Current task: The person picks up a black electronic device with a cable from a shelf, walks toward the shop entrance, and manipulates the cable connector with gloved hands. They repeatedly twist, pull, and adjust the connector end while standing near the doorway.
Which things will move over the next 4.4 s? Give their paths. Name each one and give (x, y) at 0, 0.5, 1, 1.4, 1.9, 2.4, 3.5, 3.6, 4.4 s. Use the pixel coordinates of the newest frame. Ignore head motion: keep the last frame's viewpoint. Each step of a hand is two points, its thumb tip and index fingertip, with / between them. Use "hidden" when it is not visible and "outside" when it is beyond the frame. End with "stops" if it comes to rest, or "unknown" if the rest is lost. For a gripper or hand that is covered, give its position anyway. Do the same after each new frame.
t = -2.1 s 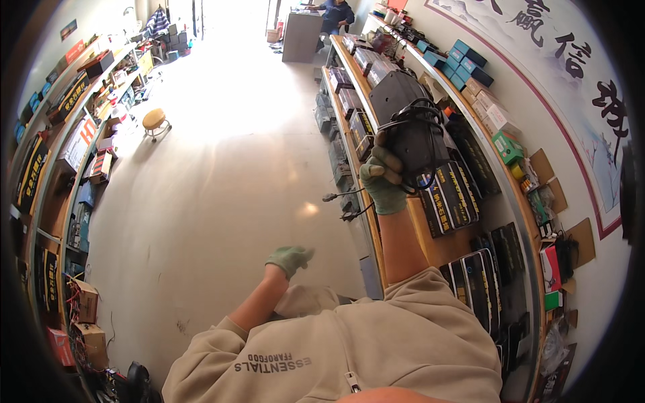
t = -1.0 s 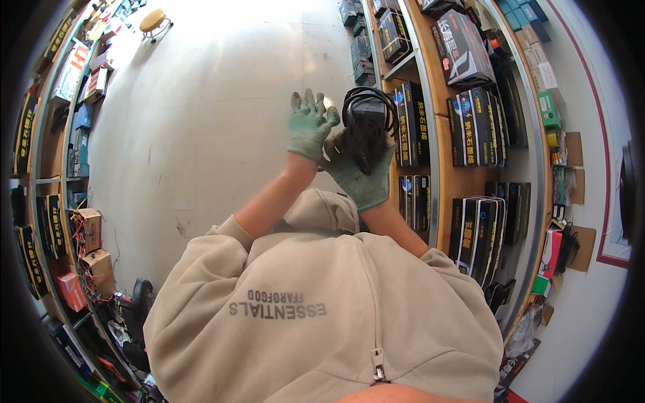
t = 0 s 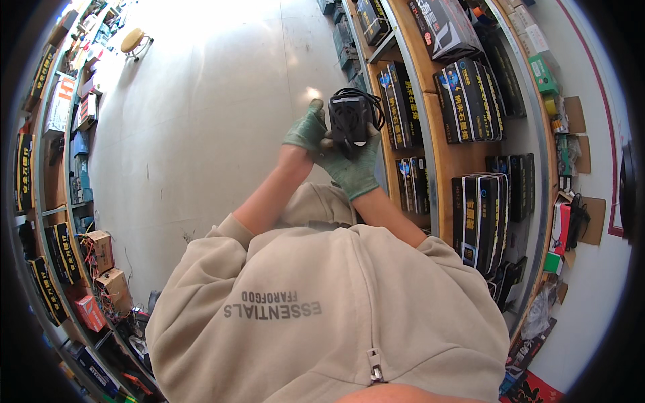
black battery charger with cables: (350, 121) (328, 128) (315, 123) (315, 127) (308, 134) (310, 153) (263, 115) (266, 111) (323, 49)
left hand: (315, 116)/(322, 109) (330, 136)/(327, 102) (272, 82)/(291, 76) (301, 144)/(301, 104) (303, 136)/(294, 110) (299, 147)/(314, 127) (249, 138)/(251, 130) (244, 136)/(247, 129) (225, 64)/(244, 65)
right hand: (370, 124)/(338, 123) (352, 126)/(321, 130) (334, 133)/(303, 129) (318, 155)/(313, 142) (311, 141)/(319, 119) (339, 113)/(339, 109) (294, 130)/(282, 121) (297, 125)/(286, 115) (343, 64)/(349, 60)

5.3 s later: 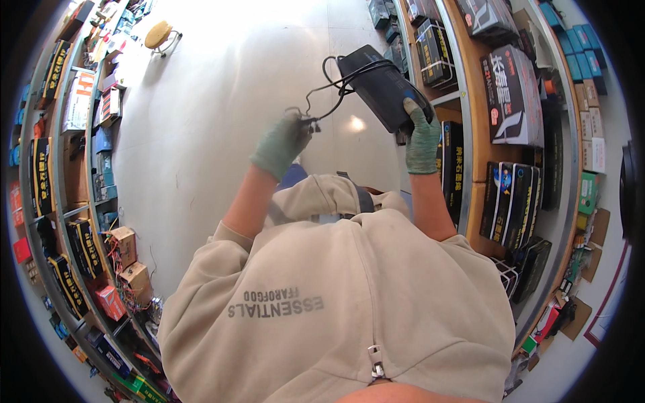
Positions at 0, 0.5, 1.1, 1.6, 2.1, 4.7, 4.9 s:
black battery charger with cables: (383, 89) (327, 43) outside outside outside outside outside
left hand: (299, 124)/(302, 121) (290, 58)/(286, 49) outside outside outside outside outside
right hand: (407, 101)/(410, 94) (342, 37)/(353, 23) outside outside outside outside outside

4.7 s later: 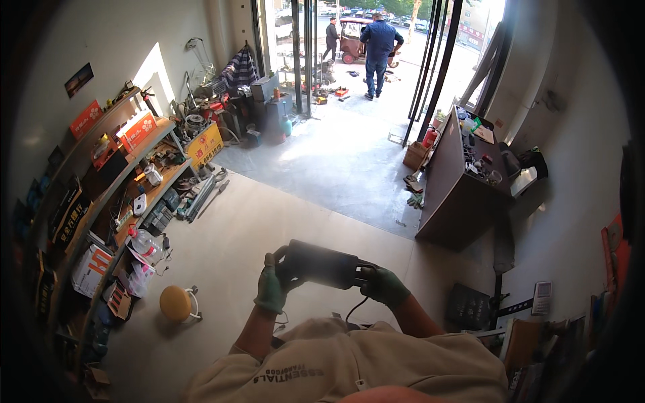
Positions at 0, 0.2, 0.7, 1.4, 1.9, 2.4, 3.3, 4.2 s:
black battery charger with cables: (321, 265) (321, 251) (309, 243) (226, 257) (221, 253) (234, 238) (272, 244) (287, 251)
left hand: (268, 252)/(288, 247) (269, 240)/(290, 235) (260, 223)/(277, 223) (192, 257)/(203, 247) (189, 255)/(200, 242) (206, 255)/(213, 242) (232, 252)/(244, 248) (252, 255)/(262, 251)
right hand: (360, 274)/(349, 269) (371, 254)/(361, 250) (362, 255)/(363, 255) (434, 223)/(436, 228) (436, 244)/(436, 241) (411, 222)/(408, 219) (387, 203)/(382, 200) (362, 222)/(350, 223)

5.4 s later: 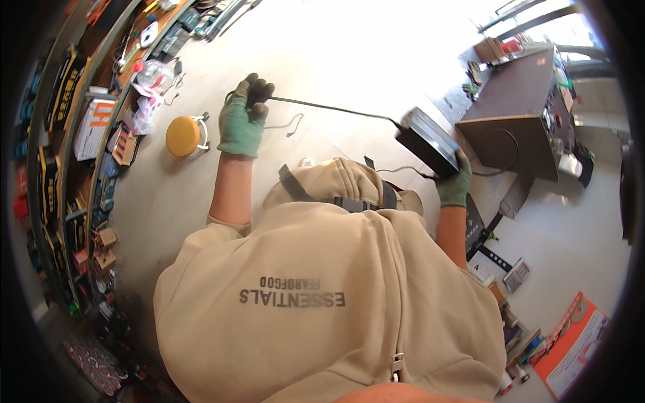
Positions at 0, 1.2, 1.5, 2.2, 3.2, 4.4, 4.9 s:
black battery charger with cables: (430, 143) (508, 269) (488, 224) (366, 133) (295, 185) (290, 221) (284, 225)
left hand: (242, 84)/(253, 77) (155, 121)/(157, 114) (185, 107)/(189, 94) (263, 173)/(272, 153) (316, 139)/(349, 144) (356, 147)/(360, 133) (343, 148)/(346, 134)
right hand: (460, 151)/(451, 143) (496, 214)/(492, 213) (498, 214)/(495, 213) (404, 123)/(401, 118) (434, 124)/(406, 124) (410, 121)/(400, 132) (377, 139)/(370, 132)

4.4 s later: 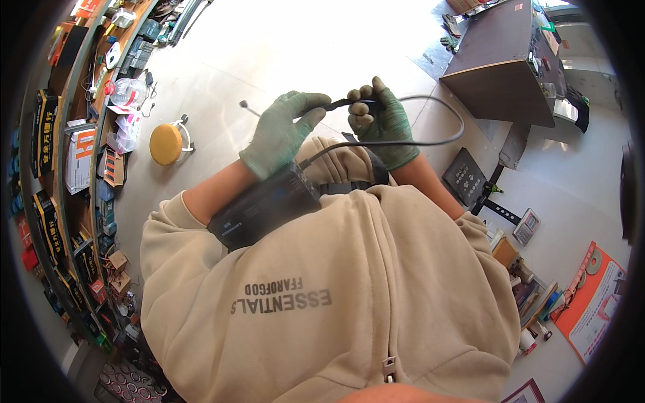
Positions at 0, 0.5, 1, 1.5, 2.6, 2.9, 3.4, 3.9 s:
black battery charger with cables: (266, 209) (260, 214) (249, 213) (223, 214) (241, 83) (267, 15) outside outside
left hand: (321, 117)/(324, 102) (307, 121)/(306, 105) (286, 118)/(287, 110) (267, 123)/(261, 108) (298, 16)/(295, 21) outside outside outside
right hand: (377, 78)/(367, 92) (341, 104)/(334, 98) (330, 111)/(330, 103) (297, 114)/(309, 116) (280, 6)/(291, 8) outside outside outside

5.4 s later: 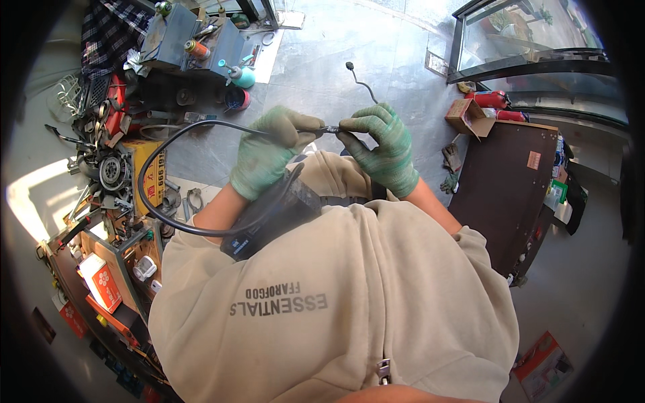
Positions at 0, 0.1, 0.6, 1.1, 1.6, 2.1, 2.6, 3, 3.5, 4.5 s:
black battery charger with cables: (272, 218) (276, 197) (365, 99) (392, 30) outside outside outside outside outside outside
left hand: (314, 138)/(307, 134) (318, 118)/(315, 112) (379, 22)/(369, 15) outside outside outside outside outside outside unknown
right hand: (344, 135)/(347, 125) (348, 114)/(351, 102) (402, 32)/(394, 40) outside/(416, 5) outside outside outside outside outside outside

